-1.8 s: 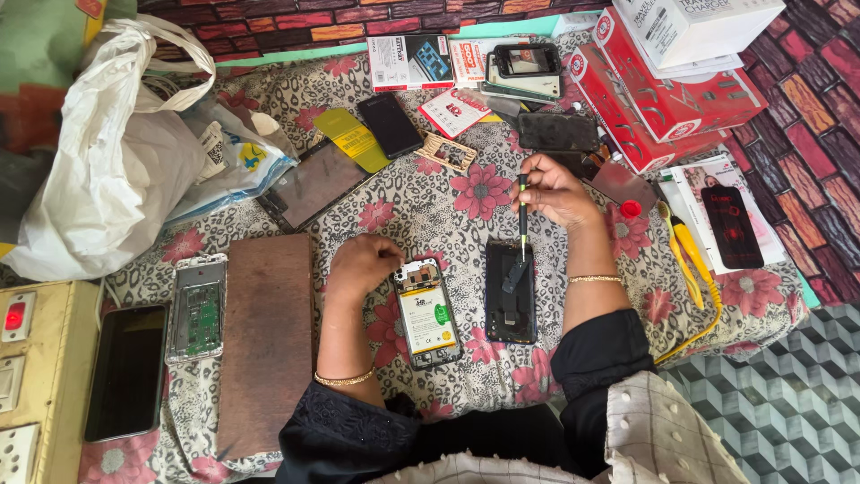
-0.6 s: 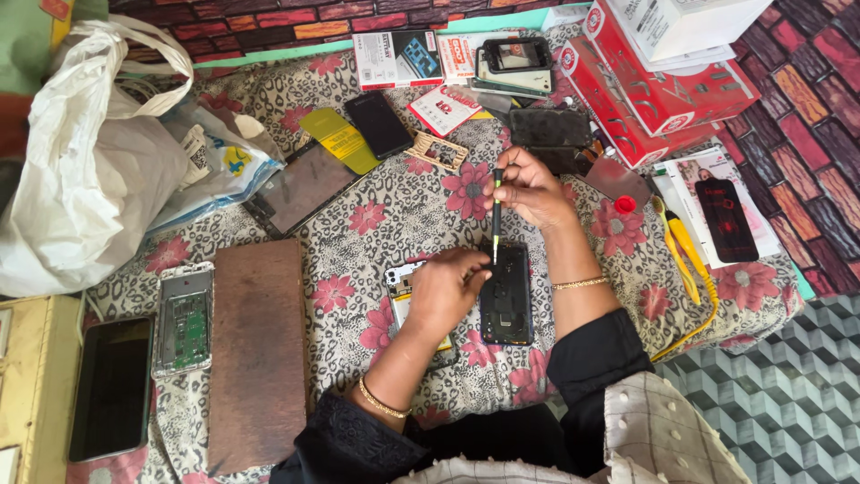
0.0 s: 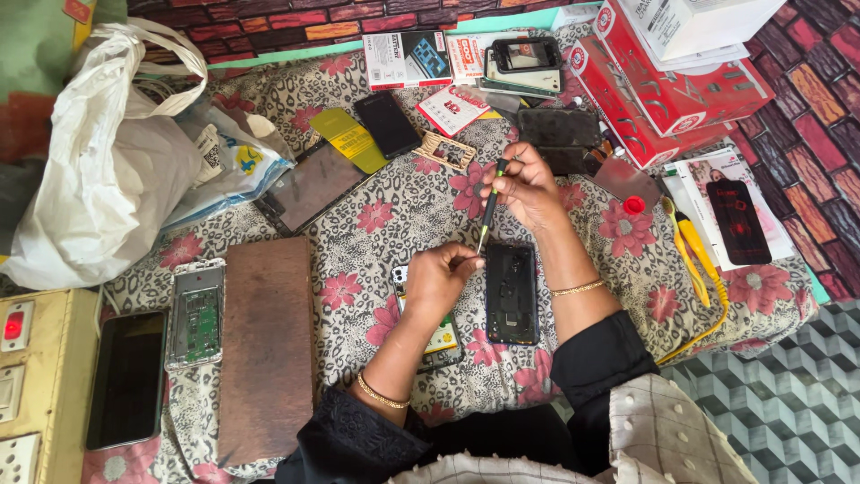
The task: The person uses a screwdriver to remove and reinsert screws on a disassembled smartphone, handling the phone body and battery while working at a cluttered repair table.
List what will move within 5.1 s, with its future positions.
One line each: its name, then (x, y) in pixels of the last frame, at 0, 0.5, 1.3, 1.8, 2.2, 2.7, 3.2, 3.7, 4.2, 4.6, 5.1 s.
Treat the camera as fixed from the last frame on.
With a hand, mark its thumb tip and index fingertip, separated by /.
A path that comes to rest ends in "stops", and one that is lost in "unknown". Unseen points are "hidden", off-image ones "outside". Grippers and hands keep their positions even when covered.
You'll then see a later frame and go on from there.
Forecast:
left hand: (479, 263)/(473, 257) (475, 253)/(467, 250) (460, 244)/(454, 242) (455, 240)/(451, 239) (456, 240)/(451, 236) (455, 240)/(449, 236) (452, 240)/(446, 237) (453, 240)/(446, 237) (453, 240)/(446, 238) (453, 239)/(447, 237) (442, 244)/(432, 225)
right hand: (499, 179)/(506, 157) (501, 182)/(514, 157) (502, 184)/(521, 160) (501, 187)/(521, 162) (500, 185)/(521, 163) (494, 195)/(515, 177) (494, 201)/(517, 182) (493, 204)/(514, 186) (491, 205)/(511, 186) (490, 207)/(510, 188) (496, 200)/(518, 181)

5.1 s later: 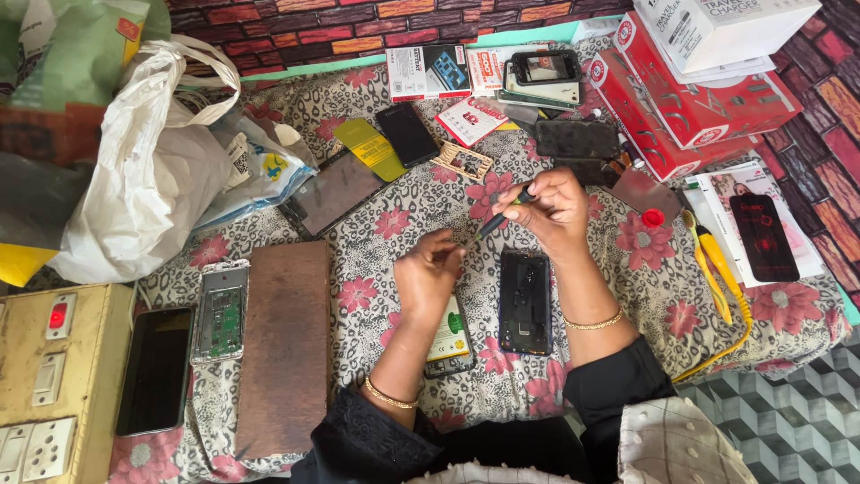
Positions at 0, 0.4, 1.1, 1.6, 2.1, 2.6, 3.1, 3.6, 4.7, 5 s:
black and green precision screwdriver: (501, 215) (493, 214) (482, 220) (474, 225) (459, 228) stops
left hand: (459, 251)/(449, 232) (394, 282)/(393, 274) (402, 306)/(402, 299) (399, 308)/(396, 294) (411, 315)/(404, 310) (415, 316)/(402, 289) (412, 317)/(411, 276) (415, 317)/(421, 272) stops
right hand: (513, 209)/(535, 191) (493, 206)/(505, 189) (484, 210)/(495, 192) (477, 216)/(493, 197) (466, 216)/(479, 199) stops

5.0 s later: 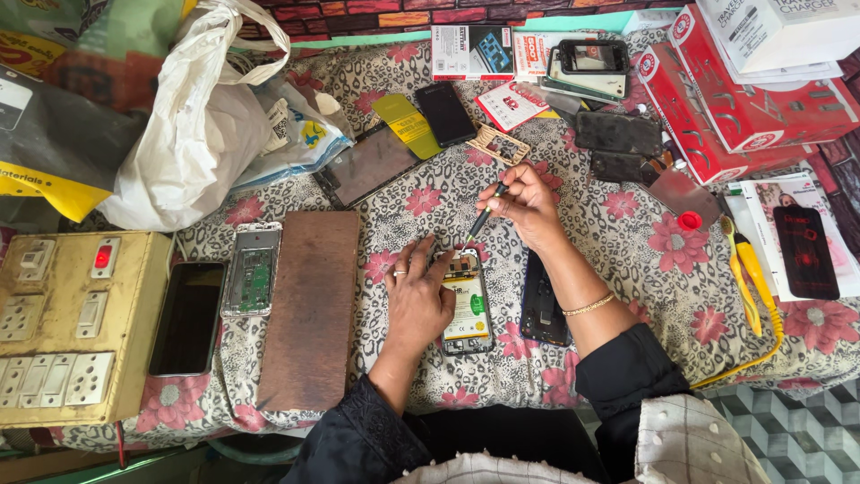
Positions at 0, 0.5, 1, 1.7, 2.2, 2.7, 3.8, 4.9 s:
left hand: (439, 291)/(448, 249) (444, 291)/(463, 254) (440, 291)/(455, 253) (441, 291)/(455, 258) (432, 282)/(437, 263) (432, 282)/(433, 263) (476, 292)/(463, 258) (466, 288)/(450, 253)
right hand: (493, 200)/(507, 183) (491, 200)/(505, 184) (491, 199)/(506, 183) (500, 193)/(517, 178) (492, 200)/(508, 185) (490, 203)/(507, 186) (500, 195)/(518, 180) (482, 217)/(498, 202)

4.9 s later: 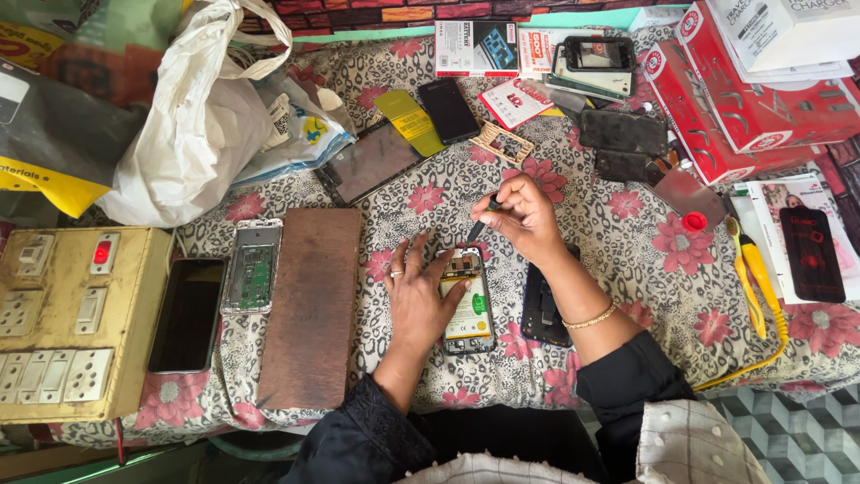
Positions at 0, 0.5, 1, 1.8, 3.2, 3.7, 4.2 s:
left hand: (468, 287)/(452, 251) (429, 270)/(433, 250) (424, 277)/(431, 251) stops
right hand: (485, 215)/(501, 200) (484, 216)/(499, 202) (484, 217)/(499, 202) (458, 241)/(471, 215) (464, 240)/(478, 202) (464, 241)/(474, 202) (469, 236)/(482, 204)

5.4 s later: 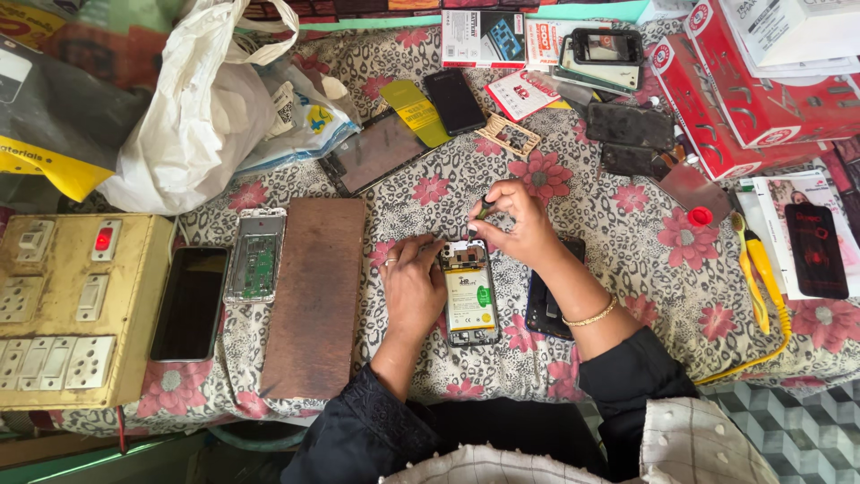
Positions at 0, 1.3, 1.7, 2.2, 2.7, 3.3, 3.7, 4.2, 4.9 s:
black and green precision screwdriver: (478, 218) (482, 216) (482, 218) (476, 217) (480, 210) (477, 215) (479, 213) (612, 155) (593, 168)
left hand: (430, 270)/(440, 242) (435, 267)/(444, 248) (437, 267)/(445, 247) (437, 266)/(445, 247) (436, 265)/(444, 247) (434, 265)/(444, 246) (436, 264)/(445, 246) (438, 267)/(447, 248) (487, 293)/(491, 284)
right hand: (471, 224)/(489, 197) (480, 223)/(495, 190) (480, 227)/(491, 195) (479, 232)/(485, 194) (481, 225)/(490, 191) (475, 225)/(485, 189) (473, 221)/(487, 187) (625, 151)/(658, 130) (603, 161)/(629, 141)

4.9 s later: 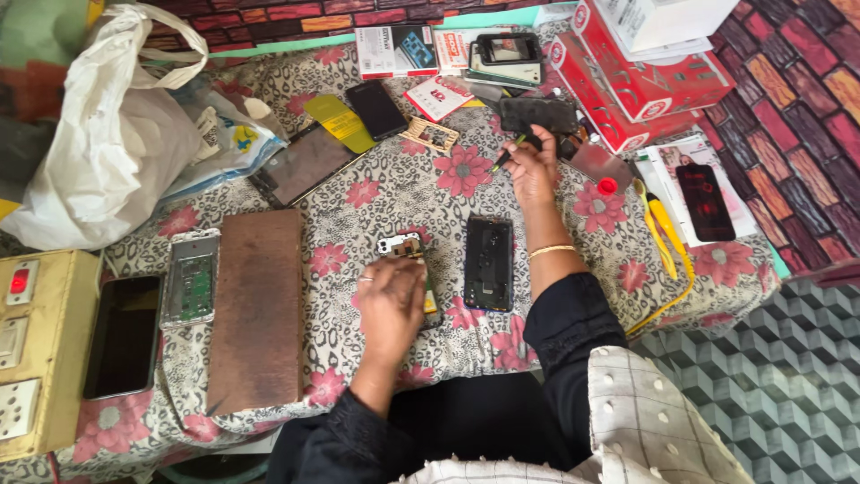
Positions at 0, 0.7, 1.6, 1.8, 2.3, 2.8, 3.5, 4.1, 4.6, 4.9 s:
black and green precision screwdriver: (507, 155) (498, 160) (493, 161) stops
left hand: (419, 277)/(421, 267) (498, 245)/(487, 234) (472, 222)/(469, 219) (476, 224)/(473, 219) (469, 230)/(474, 221) (486, 262)/(469, 251) (491, 284)/(479, 268) (489, 257)/(489, 258) (485, 254)/(478, 252) (473, 253)/(471, 252)
right hand: (513, 147)/(533, 127) (504, 151)/(523, 128) (499, 151)/(517, 128) stops

